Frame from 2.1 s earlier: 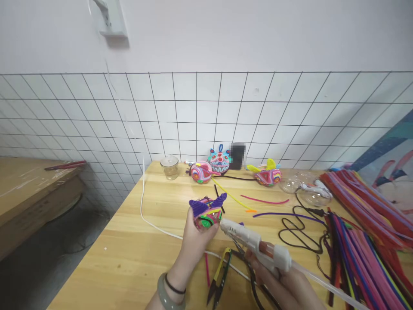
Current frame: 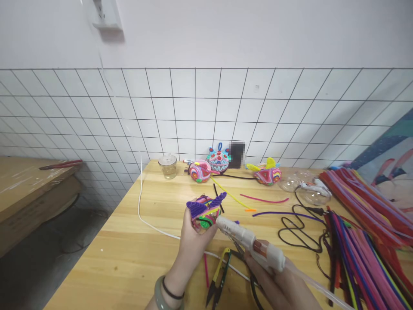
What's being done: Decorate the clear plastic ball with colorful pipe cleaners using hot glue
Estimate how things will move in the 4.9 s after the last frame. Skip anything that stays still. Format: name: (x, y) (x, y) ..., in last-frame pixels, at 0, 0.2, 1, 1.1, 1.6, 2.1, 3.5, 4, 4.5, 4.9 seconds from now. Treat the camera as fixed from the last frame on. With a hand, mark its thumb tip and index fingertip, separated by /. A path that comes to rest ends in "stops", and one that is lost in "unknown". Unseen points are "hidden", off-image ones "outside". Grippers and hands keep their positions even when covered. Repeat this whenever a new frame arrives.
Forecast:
pipe-cleaner decorated ball with purple ears: (205, 214) (204, 214) (203, 213) (203, 213) (203, 213) (202, 214) (194, 209) (200, 211) (208, 216) (212, 219)
white hot glue gun: hidden (259, 248) (263, 245) (264, 243) (266, 242) (266, 241) (286, 233) (277, 232) stops
short orange pipe cleaner: (250, 210) (250, 210) (250, 210) (250, 210) (250, 210) (250, 210) (250, 210) (250, 210) (229, 206) (215, 213)
left hand: (217, 221)/(201, 200) (217, 220)/(200, 200) (217, 221)/(201, 200) (217, 220)/(201, 200) (217, 220)/(200, 200) (215, 220)/(198, 199) (202, 210)/(190, 201) (207, 214)/(197, 203) (217, 222)/(206, 205) (216, 220)/(210, 205)

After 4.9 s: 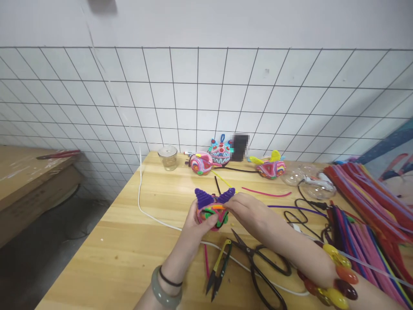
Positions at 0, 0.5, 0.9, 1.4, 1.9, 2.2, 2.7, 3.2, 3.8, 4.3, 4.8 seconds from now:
short orange pipe cleaner: (219, 207) (215, 209) (214, 210) (214, 211) (214, 209) (213, 209) (212, 210) (211, 209) (210, 207) (211, 208) (211, 211)
left hand: (218, 214)/(211, 198) (207, 205)/(208, 197) (210, 206)/(210, 199) (212, 208)/(209, 200) (208, 206)/(205, 201) (208, 207)/(206, 200) (206, 206)/(207, 199) (207, 208)/(206, 202) (204, 207)/(203, 201) stops
right hand: (233, 212)/(221, 211) (234, 214)/(217, 211) (231, 214)/(216, 212) (228, 215)/(215, 213) (230, 215)/(221, 210) (228, 215)/(219, 212) (226, 215)/(218, 212) (225, 219)/(216, 213) (227, 220)/(212, 209) (228, 223)/(214, 211) (228, 224)/(216, 212)

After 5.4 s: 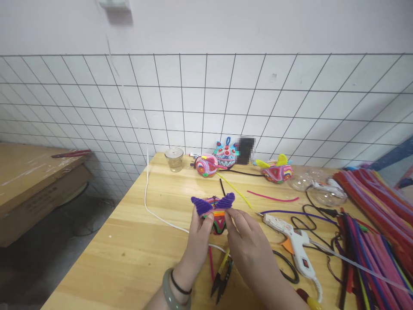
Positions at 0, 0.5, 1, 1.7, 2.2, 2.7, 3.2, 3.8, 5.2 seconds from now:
pipe-cleaner decorated ball with purple ears: (216, 217) (216, 216) (215, 216) (214, 214) (212, 213) (206, 209) (202, 209) (204, 208) (208, 213)
short orange pipe cleaner: (219, 214) (217, 212) (217, 212) (217, 213) (216, 213) (213, 212) (211, 214) (212, 212) (208, 205)
right hand: (234, 228)/(224, 215) (231, 224)/(220, 215) (232, 225)/(219, 216) (232, 226)/(219, 216) (229, 226)/(218, 215) (221, 218)/(214, 213) (218, 214)/(213, 209) (217, 213)/(213, 209) (223, 219)/(221, 196)

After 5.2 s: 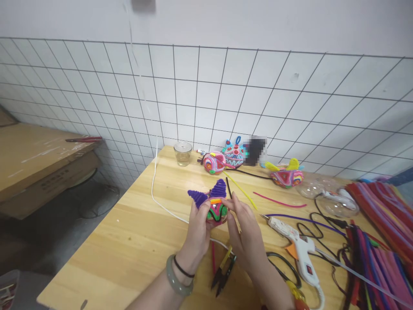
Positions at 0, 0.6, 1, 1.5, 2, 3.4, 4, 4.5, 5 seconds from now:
left hand: (212, 200)/(210, 197) (213, 201)/(216, 199) (216, 202)/(213, 200) (218, 201)/(214, 196) (218, 204)/(212, 201) (217, 201)/(214, 196) (217, 199)/(216, 198) (201, 193)/(222, 199) (210, 195)/(221, 200)
right hand: (230, 215)/(232, 193) (237, 214)/(238, 191) (234, 221)/(225, 200) (240, 218)/(238, 194) (233, 226)/(222, 206) (234, 226)/(226, 203) (235, 219)/(239, 194) (249, 212)/(249, 195) (260, 226)/(258, 209)

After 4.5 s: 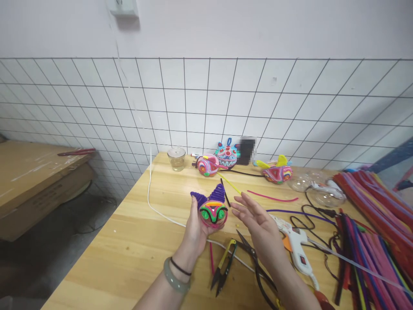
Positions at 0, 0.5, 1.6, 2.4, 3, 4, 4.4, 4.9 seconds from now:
pipe-cleaner decorated ball with purple ears: (213, 213) (213, 212) (209, 210) (207, 208) (205, 208) (207, 211) stops
large black scissors: (257, 263) (257, 263) (276, 255) (235, 237) (233, 238) (231, 234) stops
left hand: (196, 196)/(216, 200) (204, 197)/(215, 201) (208, 201)/(206, 198) (209, 202)/(202, 196) (210, 203)/(201, 195) (214, 206)/(205, 200) stops
right hand: (240, 209)/(241, 194) (252, 222)/(250, 206) (279, 267)/(272, 243) (238, 243)/(232, 222) (232, 240)/(227, 224) (231, 234)/(229, 226) (230, 235)/(227, 232) (230, 235)/(227, 234)

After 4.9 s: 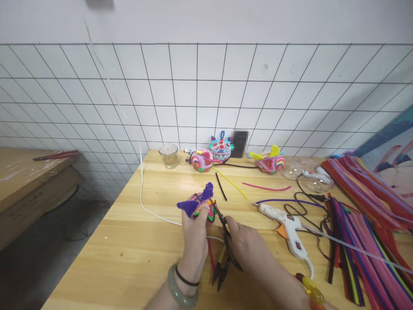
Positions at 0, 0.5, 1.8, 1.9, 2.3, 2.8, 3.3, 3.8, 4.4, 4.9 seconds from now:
pipe-cleaner decorated ball with purple ears: (202, 208) (209, 209) (224, 216) (224, 216) (221, 214) (220, 214) (219, 214) (218, 214) (219, 213) (215, 214)
short orange pipe cleaner: (212, 202) (209, 201) (226, 214) (226, 214) (223, 209) (221, 209) (220, 209) (220, 209) (220, 206) (217, 206)
large black scissors: (226, 231) (248, 231) (252, 244) stops
left hand: (207, 203)/(199, 198) (207, 201)/(208, 198) (226, 214)/(219, 199) (225, 214)/(218, 199) (220, 210)/(216, 199) (222, 210)/(219, 203) (219, 210)/(217, 201) (219, 210)/(216, 201) (216, 206)/(218, 205) (214, 207)/(211, 203)
right hand: (228, 229)/(225, 229) (253, 234)/(252, 234) (232, 210)/(240, 215) (232, 210)/(240, 215) (238, 209)/(234, 210) (235, 222)/(224, 211) (233, 220)/(222, 211) (235, 222)/(222, 212) (235, 222)/(224, 206) (229, 230)/(218, 217)

